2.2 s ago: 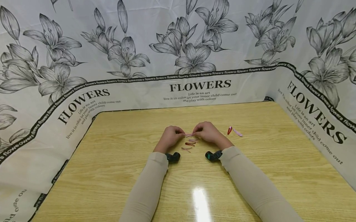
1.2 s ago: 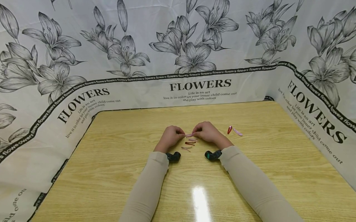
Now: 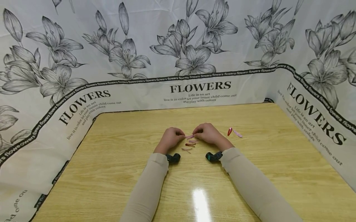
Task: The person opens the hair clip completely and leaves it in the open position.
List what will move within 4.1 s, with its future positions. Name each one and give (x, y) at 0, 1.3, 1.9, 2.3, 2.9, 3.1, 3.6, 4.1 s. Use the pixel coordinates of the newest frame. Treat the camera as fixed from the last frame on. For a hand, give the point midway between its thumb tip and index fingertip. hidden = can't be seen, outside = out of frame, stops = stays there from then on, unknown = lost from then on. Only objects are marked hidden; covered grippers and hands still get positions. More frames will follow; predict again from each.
left hand: (191, 136) (200, 131) (207, 131) (211, 131) (218, 133) (221, 133) (225, 134) (228, 135)
right hand: (198, 134) (206, 129) (213, 127) (216, 126) (223, 125) (225, 125) (230, 126) (233, 126)

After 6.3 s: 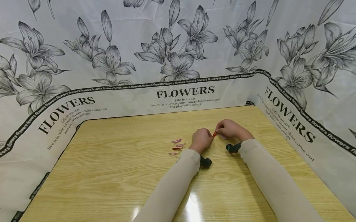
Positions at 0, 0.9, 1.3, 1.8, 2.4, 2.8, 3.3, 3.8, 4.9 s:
red snap hair clip: (214, 134) (212, 133) (210, 132) (207, 132) (203, 130) (199, 130) (195, 130) (191, 131) (183, 134)
left hand: (217, 138) (214, 137) (213, 136) (209, 133) (204, 130) (201, 130) (197, 130) (193, 131) (185, 134)
right hand: (222, 131) (220, 132) (218, 131) (216, 130) (212, 130) (208, 129) (204, 129) (200, 130) (192, 133)

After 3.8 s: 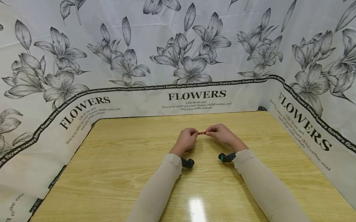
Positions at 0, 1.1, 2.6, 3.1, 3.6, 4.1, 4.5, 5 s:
red snap hair clip: (202, 133) (194, 135) (189, 139) (189, 139) (189, 139) (189, 140) stops
left hand: (204, 133) (196, 136) (191, 138) (191, 139) (191, 138) (191, 139) stops
right hand: (211, 133) (203, 135) (198, 139) (198, 139) (198, 139) (198, 139) (198, 139) (197, 142)

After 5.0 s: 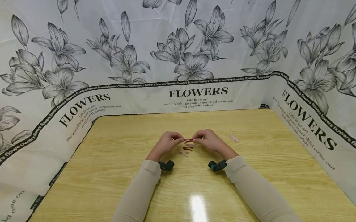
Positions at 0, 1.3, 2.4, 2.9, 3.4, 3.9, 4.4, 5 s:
red snap hair clip: (188, 140) (181, 142) (178, 145) stops
left hand: (190, 139) (183, 140) (180, 145) (179, 146) (179, 146) (179, 146) (180, 145) (186, 142)
right hand: (198, 140) (190, 141) (187, 143) (187, 143) (187, 143) (186, 143) (187, 142) (191, 141)

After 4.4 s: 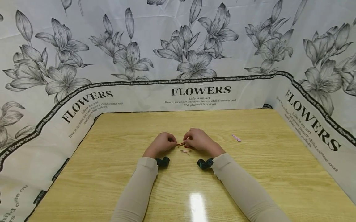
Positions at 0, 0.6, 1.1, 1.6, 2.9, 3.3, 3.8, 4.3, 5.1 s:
left hand: (182, 143) (188, 141) (197, 139) (206, 136) (219, 135) (222, 134) (225, 133) (228, 133) (234, 134)
right hand: (189, 140) (193, 140) (199, 139) (208, 137) (225, 137) (228, 137) (232, 138) (237, 138) (245, 139)

